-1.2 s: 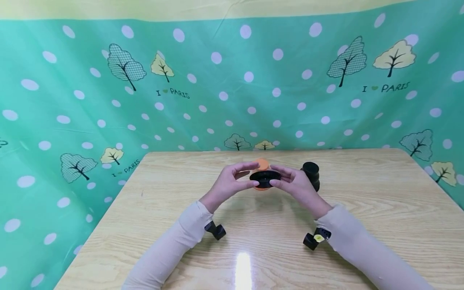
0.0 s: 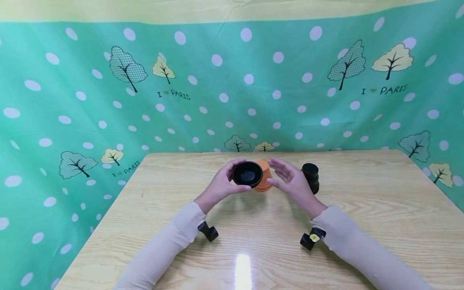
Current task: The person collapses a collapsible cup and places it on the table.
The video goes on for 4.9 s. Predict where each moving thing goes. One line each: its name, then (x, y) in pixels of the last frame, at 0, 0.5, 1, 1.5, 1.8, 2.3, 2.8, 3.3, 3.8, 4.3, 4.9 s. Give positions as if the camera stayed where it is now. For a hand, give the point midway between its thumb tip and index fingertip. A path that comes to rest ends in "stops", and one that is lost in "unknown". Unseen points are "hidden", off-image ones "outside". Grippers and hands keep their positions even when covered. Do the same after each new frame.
black collapsible cup: (247, 175) (230, 176) (225, 180) (226, 182) stops
orange collapsible cup: (264, 175) (264, 175) (264, 175) (260, 176) (260, 176) (261, 175) (262, 179) (265, 180) (262, 183) (258, 180) (260, 184)
left hand: (246, 173) (230, 176) (226, 180) (225, 181) (224, 179) (228, 167) (244, 166) (255, 170) (253, 170) stops
right hand: (267, 169) (266, 169) (262, 167) (260, 167) (260, 167) (262, 167) (261, 172) (264, 175) (261, 182) (265, 181) (267, 171)

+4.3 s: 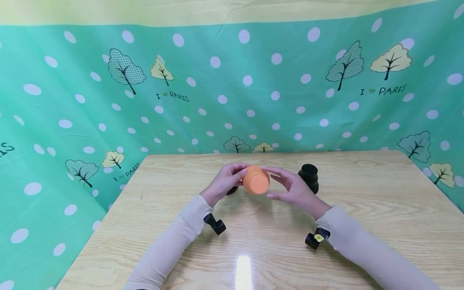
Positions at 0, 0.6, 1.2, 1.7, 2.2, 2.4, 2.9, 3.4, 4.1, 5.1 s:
orange collapsible cup: (256, 180) (258, 183) (261, 186) (262, 188) (261, 184) (261, 182) (265, 176) (263, 175) (261, 189) (260, 181)
left hand: (248, 169) (250, 169) (254, 172) (257, 174) (255, 172) (254, 169) (254, 167) (253, 166) (259, 176) (256, 170)
right hand: (264, 182) (266, 173) (265, 173) (265, 175) (264, 173) (266, 170) (269, 165) (268, 167) (259, 180) (264, 173)

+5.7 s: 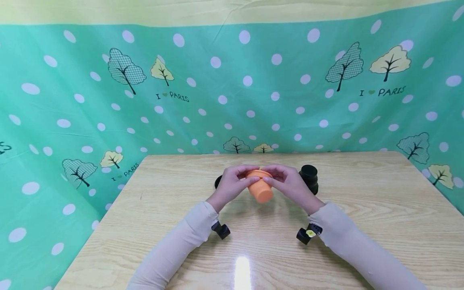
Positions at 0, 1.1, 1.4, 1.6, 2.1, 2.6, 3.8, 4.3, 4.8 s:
right hand: (260, 175) (268, 172) (268, 171) (267, 172) (261, 177) (270, 170) (266, 174) (263, 177) (266, 171)

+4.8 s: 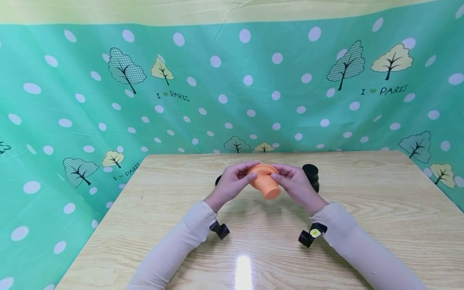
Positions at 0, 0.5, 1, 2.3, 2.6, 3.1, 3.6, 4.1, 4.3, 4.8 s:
left hand: (256, 169) (258, 169) (257, 171) (260, 180) (260, 182) (260, 181) (259, 172) (259, 169) (258, 168) (255, 168)

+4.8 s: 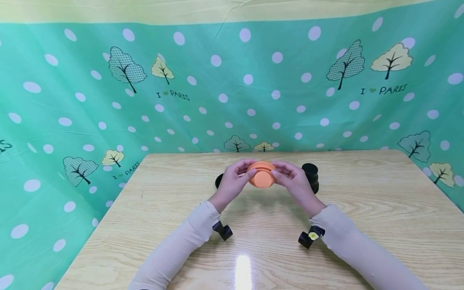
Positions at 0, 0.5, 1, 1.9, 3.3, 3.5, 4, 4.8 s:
orange collapsible cup: (262, 175) (263, 185) (262, 181) (262, 175) (263, 176) (263, 174) (262, 175) (262, 181)
left hand: (255, 167) (260, 175) (258, 169) (257, 169) (253, 165) (255, 166) stops
right hand: (269, 168) (261, 181) (262, 179) (265, 173) (264, 172) (265, 170) (266, 171) (262, 177)

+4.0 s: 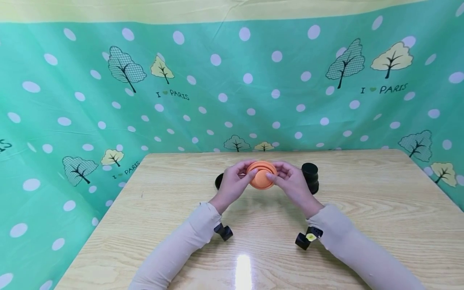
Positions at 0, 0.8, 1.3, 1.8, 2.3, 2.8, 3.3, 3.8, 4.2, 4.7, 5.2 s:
left hand: (256, 167) (257, 167) (256, 166) (255, 165) (257, 171) (260, 176) (259, 177) (258, 177) (258, 177) (256, 169) (259, 173)

